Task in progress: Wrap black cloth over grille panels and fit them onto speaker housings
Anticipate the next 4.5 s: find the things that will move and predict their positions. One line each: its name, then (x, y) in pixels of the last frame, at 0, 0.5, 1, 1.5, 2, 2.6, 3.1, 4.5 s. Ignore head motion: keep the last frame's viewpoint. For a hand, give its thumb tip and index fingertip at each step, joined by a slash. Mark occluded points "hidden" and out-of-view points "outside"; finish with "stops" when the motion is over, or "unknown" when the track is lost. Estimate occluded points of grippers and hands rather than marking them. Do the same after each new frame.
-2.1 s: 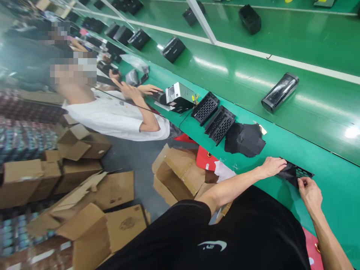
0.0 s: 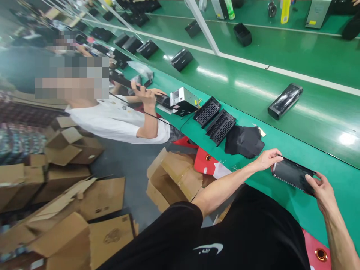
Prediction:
black grille panel with black cloth: (295, 175) (293, 173) (291, 173) (290, 172) (291, 170) (290, 168) (290, 169) (286, 162)
left hand: (285, 159)/(280, 158) (279, 169)/(280, 155) (278, 161)/(281, 152) (277, 157)/(280, 151) (277, 159)/(280, 149) (276, 157)/(279, 148) (276, 155)/(279, 148) (272, 144)/(274, 146)

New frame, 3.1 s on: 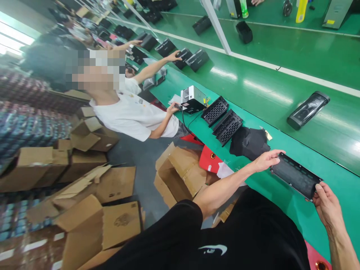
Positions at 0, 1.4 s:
black grille panel with black cloth: (296, 176) (292, 169)
left hand: (283, 161)/(286, 153) (279, 149)/(280, 151)
right hand: (315, 184)/(317, 185) (313, 172)/(313, 176)

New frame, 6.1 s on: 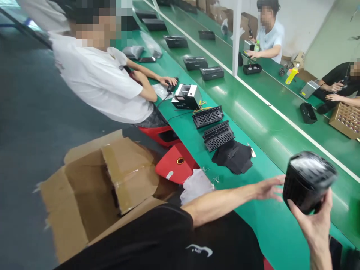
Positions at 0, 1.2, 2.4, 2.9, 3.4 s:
left hand: (282, 176)/(289, 178) (274, 180)/(271, 181) (233, 208)/(255, 169) unknown

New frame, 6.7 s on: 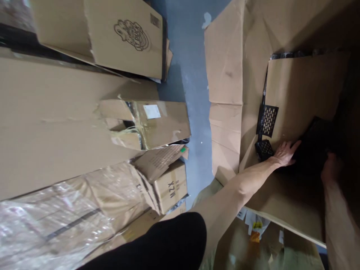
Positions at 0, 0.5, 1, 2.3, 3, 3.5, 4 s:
black perforated grille panel: (298, 154) (281, 138) (283, 133) (231, 130) (232, 130) (234, 128) (280, 145)
black perforated grille panel: (268, 120) (268, 120) (268, 120) (268, 120) (268, 120) (270, 128) (273, 141)
left hand: (295, 162)/(300, 142) (277, 149)/(278, 139) (284, 141)/(285, 137) (235, 163)/(240, 137) (228, 155)/(238, 132) (234, 159)/(247, 136) (270, 165)/(275, 147)
right hand: (326, 151)/(323, 147) (322, 148)/(323, 145) (308, 129)/(319, 122) (291, 169)/(286, 165) (270, 155)/(276, 149) unknown

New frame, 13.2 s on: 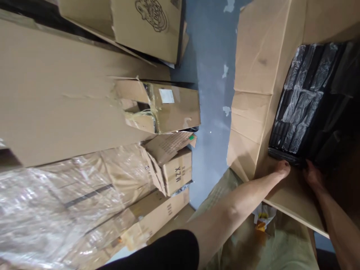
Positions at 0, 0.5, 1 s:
left hand: (287, 168)/(290, 168) (293, 165)/(293, 164) (301, 162)/(302, 165)
right hand: (305, 169)/(306, 161) (302, 164)/(300, 164) (302, 171)/(298, 166)

